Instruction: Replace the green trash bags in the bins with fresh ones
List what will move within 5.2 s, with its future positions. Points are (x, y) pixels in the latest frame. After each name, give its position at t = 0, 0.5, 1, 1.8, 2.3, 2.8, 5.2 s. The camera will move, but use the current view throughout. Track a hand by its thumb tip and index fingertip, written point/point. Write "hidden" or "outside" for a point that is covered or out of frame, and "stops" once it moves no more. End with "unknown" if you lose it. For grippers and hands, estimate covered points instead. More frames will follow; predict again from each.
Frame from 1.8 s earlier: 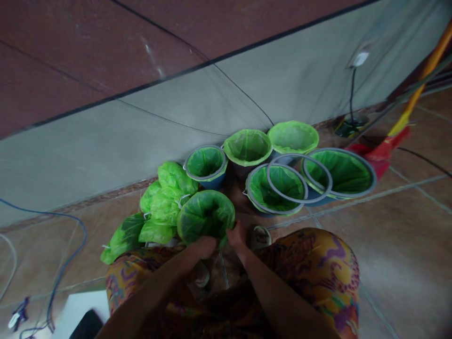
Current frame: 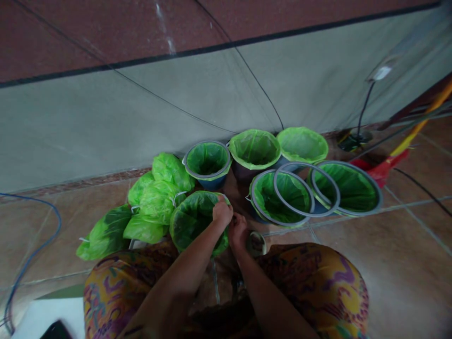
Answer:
small round waste bin: (201, 228) (205, 224) (215, 213) (214, 214) (214, 213) (215, 214) (205, 227)
green plastic bin liner: (199, 223) (203, 219) (214, 209) (213, 211) (214, 210) (215, 211) (204, 224)
left hand: (229, 206)/(223, 200) (231, 206)/(233, 196) (226, 206)/(223, 194) (234, 208)/(233, 210) (228, 186)/(229, 191) (226, 190)/(227, 196) (191, 201)/(193, 201)
right hand: (233, 219)/(232, 214) (231, 229)/(231, 225) unknown

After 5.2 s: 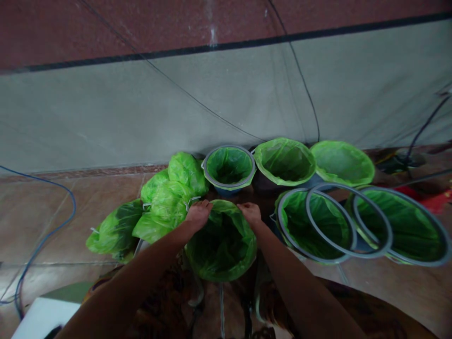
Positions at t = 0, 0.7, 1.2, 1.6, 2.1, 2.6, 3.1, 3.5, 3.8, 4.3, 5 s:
small round waste bin: (221, 243) (223, 245) (219, 239) (220, 240) (220, 240) (223, 244) (222, 238) (223, 239) (223, 240) (222, 237) (222, 231)
green plastic bin liner: (221, 239) (223, 242) (219, 235) (220, 238) (220, 237) (223, 241) (222, 236) (222, 236) (223, 238) (222, 234) (222, 228)
left hand: (209, 210)/(211, 210) (220, 209)/(220, 207) (209, 211)/(206, 194) (207, 206)/(210, 207) (212, 192)/(212, 196) (215, 208)/(216, 202) (216, 194)/(215, 196) (219, 196)/(222, 197) (220, 201)/(220, 200) (210, 210)/(209, 198) (204, 198)/(205, 203)

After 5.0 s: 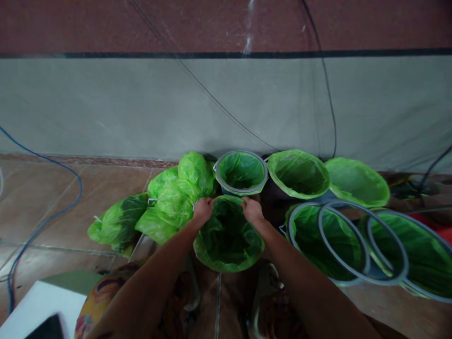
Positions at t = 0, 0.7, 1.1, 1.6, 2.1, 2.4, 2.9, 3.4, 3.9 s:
small round waste bin: (228, 236) (227, 248) (229, 249) (227, 245) (229, 247) (230, 248) (223, 246) (223, 246) (222, 250)
green plastic bin liner: (228, 234) (227, 245) (229, 247) (227, 242) (229, 245) (230, 245) (223, 243) stops
left hand: (213, 201)/(213, 205) (223, 204)/(221, 201) (224, 209)/(224, 208) (218, 214)/(218, 198) (229, 204)/(229, 204) (223, 210)/(223, 208) (221, 207)/(214, 193) (207, 218)/(206, 202) (203, 209)/(200, 200)
right hand: (242, 203)/(241, 201) (240, 206)/(239, 202) (234, 210)/(231, 206) (246, 217)/(248, 216) (241, 206)/(240, 202) (242, 213)/(241, 210) (243, 216)/(250, 207) (277, 214)/(281, 208) (321, 241)/(321, 232)

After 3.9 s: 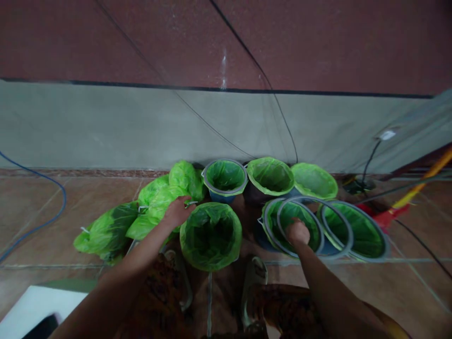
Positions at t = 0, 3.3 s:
grey plastic bin ring: (314, 227) (208, 237)
left hand: (193, 206)/(191, 200) (187, 221)/(190, 223)
right hand: (290, 227)/(290, 221) (239, 225)/(236, 220)

